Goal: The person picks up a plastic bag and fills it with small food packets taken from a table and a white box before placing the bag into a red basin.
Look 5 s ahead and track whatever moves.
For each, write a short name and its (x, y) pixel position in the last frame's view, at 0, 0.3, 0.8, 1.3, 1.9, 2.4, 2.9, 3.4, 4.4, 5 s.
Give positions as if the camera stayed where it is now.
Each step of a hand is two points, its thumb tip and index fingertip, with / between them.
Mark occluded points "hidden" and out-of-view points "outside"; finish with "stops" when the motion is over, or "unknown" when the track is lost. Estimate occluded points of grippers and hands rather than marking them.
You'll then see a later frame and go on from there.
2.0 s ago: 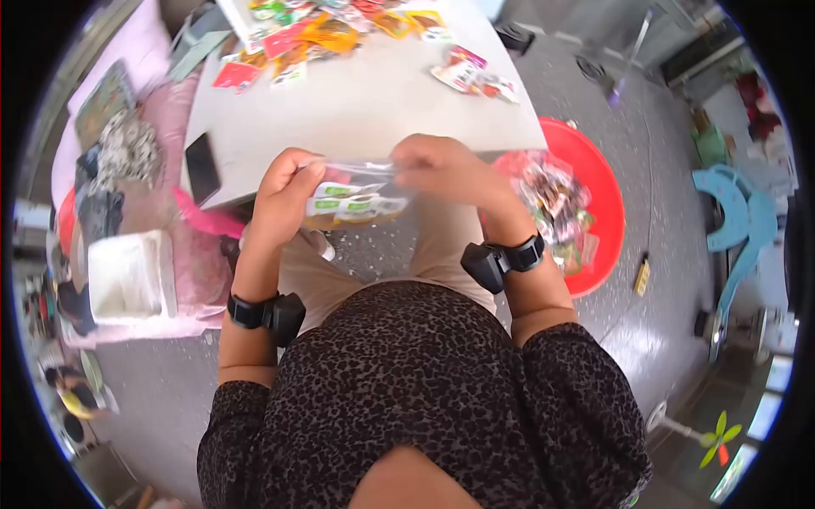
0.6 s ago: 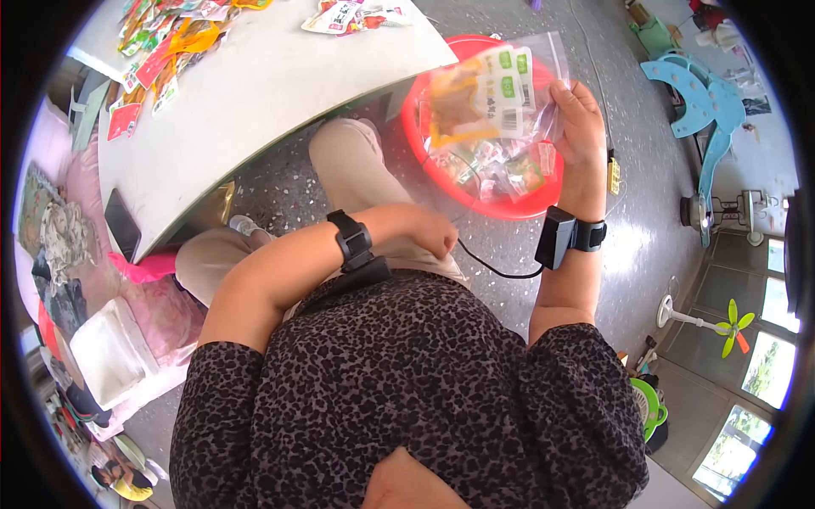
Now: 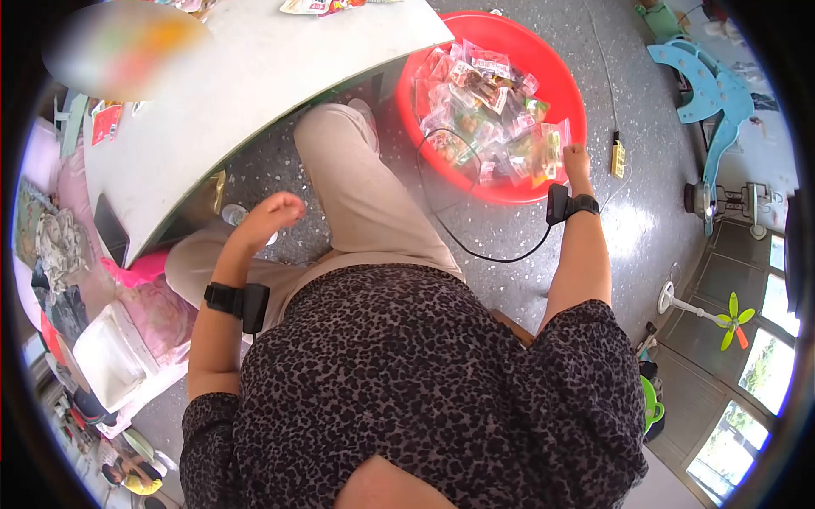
clear zip bag of green-and-yellow packets: (545, 153) (553, 154) (499, 158) stops
clear zip bag: hidden hidden hidden hidden hidden (108, 368) (94, 238) (159, 175) (148, 170) (132, 171)
large orange snack packet: (170, 31) (170, 31) (170, 31) (170, 31) (170, 31) (170, 31) (170, 31) (170, 31) (170, 31) (152, 38)
left hand: (296, 210)/(302, 208) (274, 227)/(277, 227) (269, 234)/(272, 232) (217, 237)/(218, 231) (115, 352)/(113, 356) (102, 366)/(106, 365) (128, 214)/(129, 211) (185, 156)/(190, 158) (167, 162)/(167, 163) (172, 159)/(169, 163)
right hand: (566, 147)/(568, 150) (577, 150)/(579, 154) (454, 169)/(455, 167) (344, 140)/(347, 125) (301, 156)/(296, 142) (300, 156)/(294, 147) (219, 170)/(218, 161) (187, 142)/(187, 144) (171, 154)/(175, 158) (157, 46)/(160, 36)

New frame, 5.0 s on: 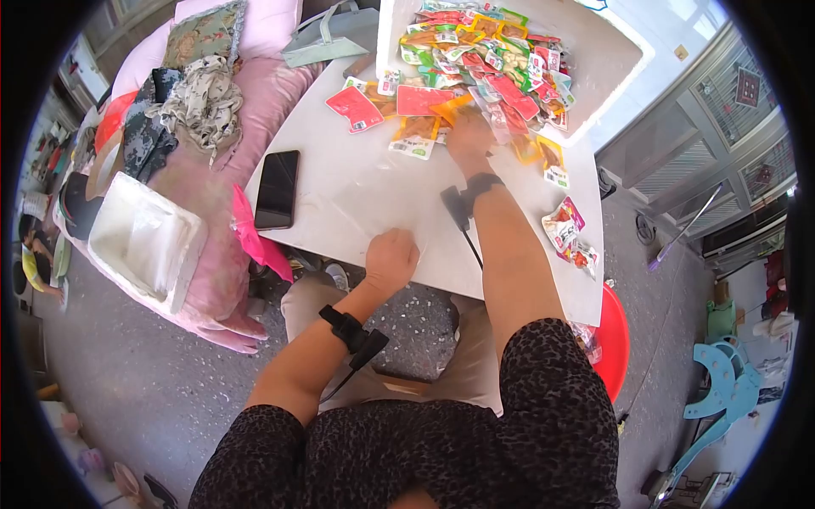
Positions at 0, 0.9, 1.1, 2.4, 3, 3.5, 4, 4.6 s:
clear zip bag: (372, 204) (384, 205) (387, 206) (403, 213) (399, 208) (392, 208) (387, 207) (382, 204)
large orange snack packet: (456, 112) (550, 159) (623, 239) (618, 392) (598, 363) stops
right hand: (456, 127)/(461, 121) (605, 182)/(599, 180) (664, 264)/(659, 259) (629, 391)/(627, 391) (634, 336)/(635, 332) (555, 237)/(572, 224) (535, 224)/(550, 214) (503, 159)/(515, 142)

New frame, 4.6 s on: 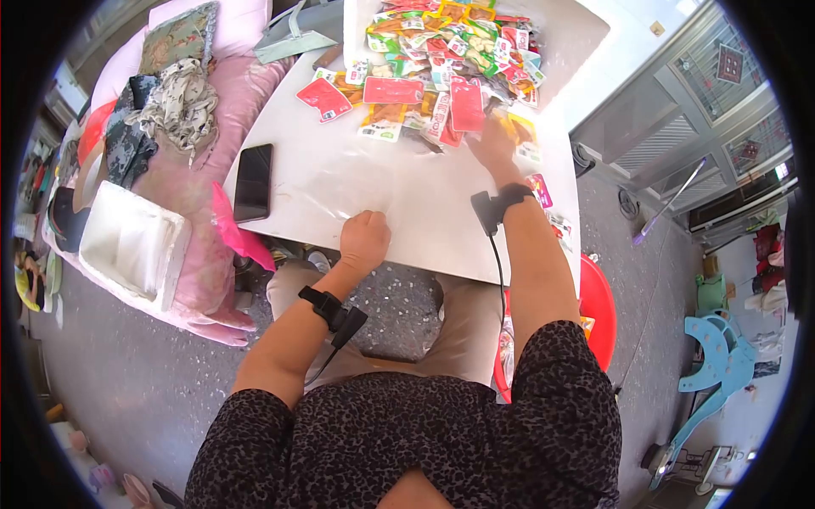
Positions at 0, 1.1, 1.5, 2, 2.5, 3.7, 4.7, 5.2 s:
clear zip bag: (350, 188) (351, 189) (351, 188) (355, 193) (362, 197) (384, 210) (407, 223) (380, 214)
red snack packet: (466, 106) (446, 105) (449, 120) (450, 188) (454, 215) (464, 235) (447, 258) (376, 204)
left hand: (384, 226)/(379, 226) (382, 226)/(380, 224) (385, 228)/(381, 228) (386, 223)/(381, 222) (390, 226)/(386, 226) (408, 238)/(405, 235) (425, 241)/(423, 239) (426, 237)/(424, 230)
right hand: (471, 138)/(483, 121) (430, 129)/(450, 103) (466, 117)/(468, 109) (488, 194)/(480, 186) (479, 203)/(485, 185) (496, 254)/(495, 242) (478, 259)/(474, 250) (425, 222)/(429, 206)

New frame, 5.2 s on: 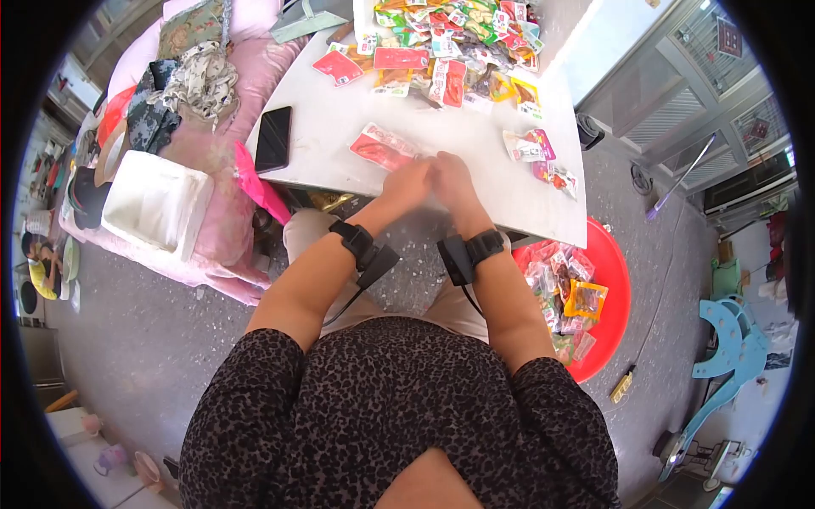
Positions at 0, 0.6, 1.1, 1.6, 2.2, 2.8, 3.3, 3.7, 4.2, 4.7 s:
clear zip bag: (388, 155) (372, 154) (368, 148) (373, 147) (371, 151) (379, 156) (371, 157) stops
red snack packet: (386, 149) (377, 143) (374, 141) (378, 141) (377, 143) (378, 150) (365, 145) (364, 141) hidden hidden
red snack packet: (447, 83) (447, 83) (447, 83) (447, 86) (472, 111) (444, 182) (372, 155) stops
red snack packet: (337, 67) (337, 67) (337, 67) (337, 67) (337, 67) (337, 67) (337, 67) (337, 67) (330, 67) (361, 63)
left hand: (431, 174)/(429, 169) (413, 181)/(408, 179) (411, 178)/(407, 177) (412, 178)/(409, 177) (409, 178)/(407, 177) (430, 175)/(427, 174) (414, 176)/(411, 176) (410, 189)/(409, 182) stops
right hand: (430, 163)/(434, 150) (329, 301)/(291, 287) (430, 60)/(426, 54) (447, 70)/(463, 66) (500, 119)/(503, 116) (451, 182)/(451, 177) (418, 185)/(413, 186) (421, 76)/(424, 71) (349, 73)/(346, 68) (389, 59)/(383, 57)

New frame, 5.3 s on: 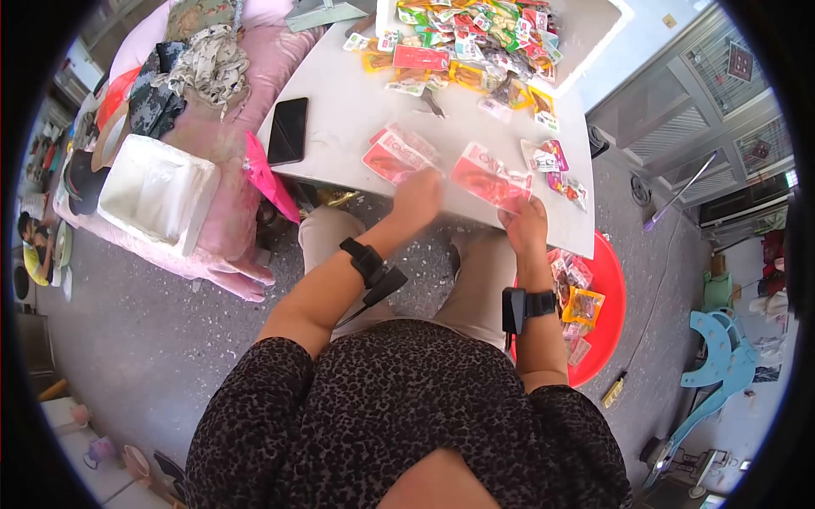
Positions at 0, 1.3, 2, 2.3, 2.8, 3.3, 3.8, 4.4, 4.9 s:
clear zip bag: (399, 159) (413, 179) (414, 184) (428, 189) (432, 222) (502, 291) (563, 303) (584, 362) (589, 364)
red snack packet: (395, 144) (413, 159) (415, 162) (413, 179) (408, 219) (458, 279) (542, 298) hidden hidden
red snack packet: (400, 158) (399, 173) (399, 172) (398, 190) (397, 231) (451, 282) (536, 299) hidden hidden
red snack packet: (492, 178) (409, 178) (405, 177) (421, 177) (430, 235) (467, 290) (550, 311) hidden hidden
left hand: (439, 183)/(438, 179) (451, 207)/(447, 205) (432, 236)/(438, 220) (426, 194)/(430, 188) (408, 162)/(414, 156) (456, 238)/(458, 234) (476, 250)/(479, 253) (434, 254)/(435, 258) (410, 255)/(411, 255)
right hand: (521, 197)/(518, 191) (449, 209)/(444, 206) (483, 198)/(482, 189) (487, 191)/(491, 182) (474, 193)/(470, 180) (498, 274)/(498, 264) (573, 300)/(572, 299) (595, 363)/(594, 367) (595, 371)/(594, 374)

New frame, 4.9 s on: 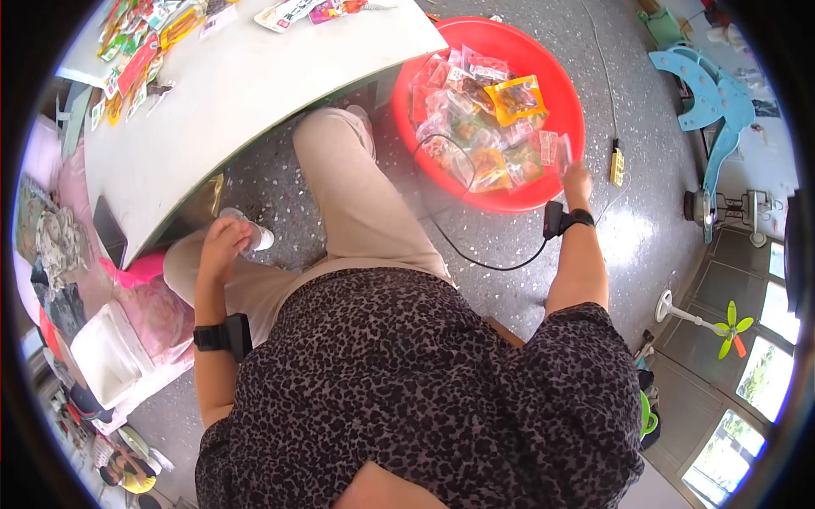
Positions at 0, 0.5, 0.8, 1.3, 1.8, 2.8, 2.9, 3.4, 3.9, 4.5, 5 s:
clear zip bag: (556, 163) (517, 170) stops
clear zip bag: hidden hidden hidden hidden (117, 353) (159, 207) (158, 211) (158, 217) (172, 228) (178, 233) (147, 214)
left hand: (237, 225)/(241, 223) (213, 240)/(217, 239) (150, 280)/(154, 279) (117, 353)/(116, 358) (118, 354)/(123, 352) (178, 182)/(182, 181) (179, 180)/(182, 179) (196, 190)/(196, 191) (194, 199)/(193, 197) (201, 205)/(198, 206) (138, 226)/(133, 230)
right hand: (570, 166)/(573, 169) (463, 155)/(463, 153) (329, 148)/(328, 136) (287, 169)/(282, 158) (285, 169)/(279, 162) (172, 176)/(172, 173) (177, 176)/(176, 177) (182, 178)/(184, 184) (187, 186)/(189, 194) (192, 196)/(194, 201) (181, 174)/(182, 177)

